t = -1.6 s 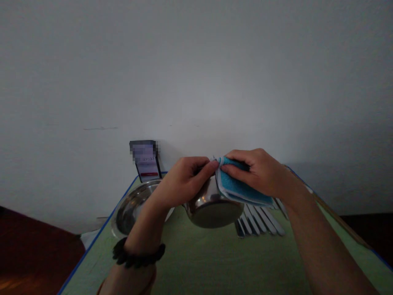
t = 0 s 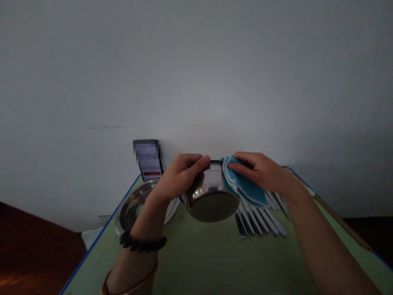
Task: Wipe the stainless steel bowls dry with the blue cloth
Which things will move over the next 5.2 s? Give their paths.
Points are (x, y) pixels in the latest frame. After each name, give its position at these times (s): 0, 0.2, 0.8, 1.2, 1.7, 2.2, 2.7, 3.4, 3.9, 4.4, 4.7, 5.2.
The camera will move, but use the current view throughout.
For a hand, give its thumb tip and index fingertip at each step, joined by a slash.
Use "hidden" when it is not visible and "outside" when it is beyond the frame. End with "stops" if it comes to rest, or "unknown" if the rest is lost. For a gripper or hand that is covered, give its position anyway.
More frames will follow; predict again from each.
small stainless steel bowl: (211, 193) (214, 192) (212, 191) (216, 186) (214, 190) (217, 184) (214, 195) (219, 186) (216, 184) (216, 181) (214, 194) (214, 193)
blue cloth with white trim: (244, 181) (241, 177) (235, 172) (244, 173) (236, 174) (252, 176) (240, 181) (256, 180) (251, 176) (250, 175) (237, 180) (238, 179)
left hand: (212, 159)/(203, 176) (213, 156)/(204, 174) (210, 155)/(201, 173) (210, 151)/(202, 171) (221, 162)/(211, 178) (209, 153)/(202, 174) (219, 163)/(208, 181) (208, 152)/(201, 171) (207, 152)/(202, 171) (203, 150)/(197, 171) (219, 162)/(208, 180) (218, 159)/(208, 179)
right hand: (229, 167)/(232, 173) (230, 161)/(233, 169) (229, 160)/(224, 154) (231, 158)/(228, 155) (226, 161)/(223, 161) (237, 160)/(232, 160) (226, 166)/(225, 166) (240, 158)/(237, 164) (236, 159)/(232, 160) (239, 155)/(236, 159) (225, 164)/(223, 167) (226, 163)/(224, 165)

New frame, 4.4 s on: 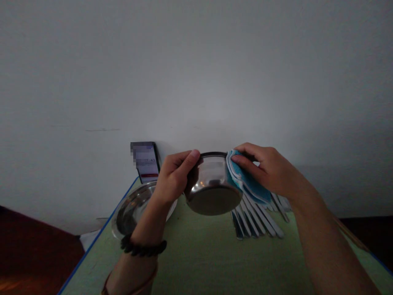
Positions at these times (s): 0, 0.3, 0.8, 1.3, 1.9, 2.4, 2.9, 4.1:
small stainless steel bowl: (213, 184) (211, 197) (211, 195) (211, 196) (211, 196) (210, 195) (213, 190) (217, 193)
blue cloth with white trim: (246, 177) (234, 182) (235, 182) (235, 184) (234, 184) (238, 182) (247, 183) (241, 180)
left hand: (199, 152)/(194, 173) (215, 164)/(205, 182) (215, 161)/(204, 182) (217, 164)/(206, 184) (216, 165)/(206, 183) (211, 158)/(202, 179) (205, 154)/(199, 175) (212, 159)/(204, 180)
right hand: (235, 158)/(232, 162) (221, 166)/(220, 169) (223, 166)/(221, 167) (222, 168)/(220, 167) (223, 168)/(221, 170) (225, 166)/(220, 164) (233, 165)/(229, 163) (229, 162)/(225, 161)

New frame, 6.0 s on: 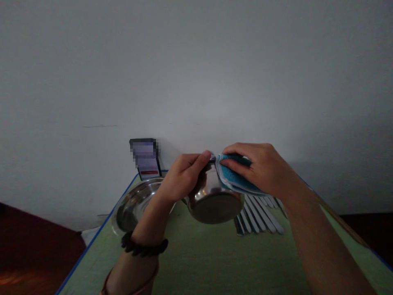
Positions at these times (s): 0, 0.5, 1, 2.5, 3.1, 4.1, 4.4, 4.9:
small stainless steel bowl: (214, 194) (213, 182) (211, 196) (214, 195) (213, 189) (213, 194) (212, 191) (215, 199)
blue cloth with white trim: (236, 175) (245, 172) (231, 177) (244, 181) (249, 183) (247, 185) (246, 182) (235, 180)
left hand: (213, 154)/(202, 177) (202, 145)/(197, 169) (216, 159)/(207, 179) (214, 155)/(204, 177) (211, 153)/(200, 176) (217, 157)/(204, 180) (212, 154)/(200, 177) (219, 160)/(213, 182)
right hand: (224, 163)/(221, 158) (231, 155)/(228, 152) (220, 164)/(218, 162) (228, 163)/(226, 161) (235, 164)/(234, 163) (232, 168)/(231, 169) (231, 165)/(227, 165) (221, 166)/(218, 168)

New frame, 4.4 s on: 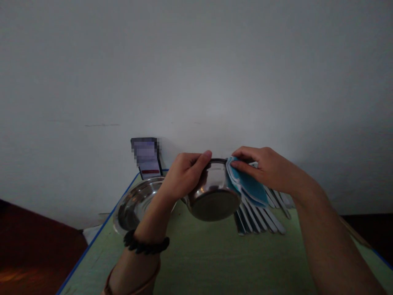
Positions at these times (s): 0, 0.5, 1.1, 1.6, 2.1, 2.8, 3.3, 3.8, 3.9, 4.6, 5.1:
small stainless steel bowl: (212, 191) (216, 198) (215, 186) (212, 182) (213, 200) (216, 196) (218, 186) (214, 188) (213, 184) (212, 189) (215, 197)
blue cloth with white trim: (247, 182) (236, 180) (248, 177) (253, 179) (240, 185) (246, 182) (257, 179) (254, 182) (254, 181) (248, 181) (241, 184)
left hand: (213, 153)/(201, 176) (220, 159)/(214, 181) (207, 148)/(203, 169) (202, 145)/(196, 169) (217, 161)/(211, 180) (213, 155)/(204, 177) (202, 148)/(199, 169) (204, 149)/(198, 169) (197, 146)/(194, 165) (209, 151)/(202, 173) (218, 155)/(207, 178)
right hand: (232, 165)/(228, 164) (222, 165)/(219, 167) (235, 155)/(233, 159) (237, 157)/(234, 161) (226, 166)/(223, 165) (230, 162)/(227, 162) (242, 157)/(239, 162) (238, 161)/(235, 165) (241, 159)/(238, 164) (233, 163)/(230, 164) (224, 165)/(224, 167)

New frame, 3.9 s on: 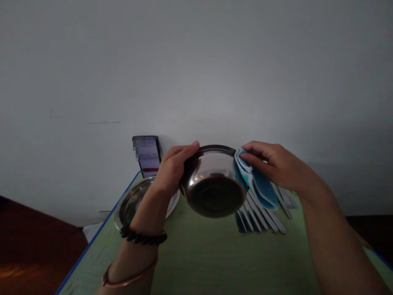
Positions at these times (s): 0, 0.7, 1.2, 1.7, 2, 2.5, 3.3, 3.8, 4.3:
small stainless steel bowl: (214, 181) (213, 186) (216, 194) (216, 196) (217, 199) (218, 188) (217, 176) (225, 162) (215, 201)
blue cloth with white trim: (255, 179) (249, 179) (242, 182) (234, 183) (237, 184) (249, 175) (254, 173) (261, 159) (244, 183)
left hand: (199, 144)/(195, 162) (211, 148)/(203, 170) (220, 152)/(208, 176) (220, 152)/(207, 175) (220, 154)/(209, 176) (217, 149)/(205, 172) (201, 139)/(200, 160) (202, 138)/(205, 151) (221, 158)/(212, 179)
right hand: (242, 157)/(239, 162) (234, 160)/(232, 162) (226, 163)/(225, 165) (219, 160)/(221, 169) (220, 164)/(220, 169) (234, 158)/(229, 162) (238, 146)/(240, 159) (254, 131)/(249, 149) (225, 161)/(230, 171)

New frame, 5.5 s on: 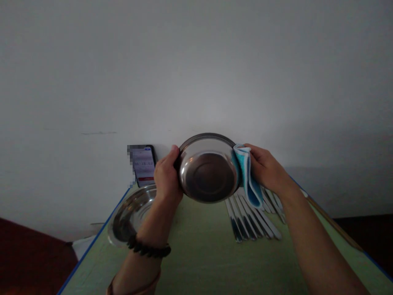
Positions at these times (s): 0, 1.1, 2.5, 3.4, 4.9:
small stainless steel bowl: (208, 168) (204, 197) (197, 150) (218, 192) (195, 174)
blue cloth with white trim: (247, 174) (234, 179) (237, 175) (250, 181) (207, 163)
left hand: (177, 147)/(181, 161) (203, 157)/(195, 181) (158, 143)/(172, 150) (206, 158)/(208, 176) (186, 144)/(192, 163)
right hand: (241, 152)/(241, 163) (218, 165)/(223, 170) (235, 149)/(235, 160) (234, 160)/(240, 171) (205, 168)/(204, 144)

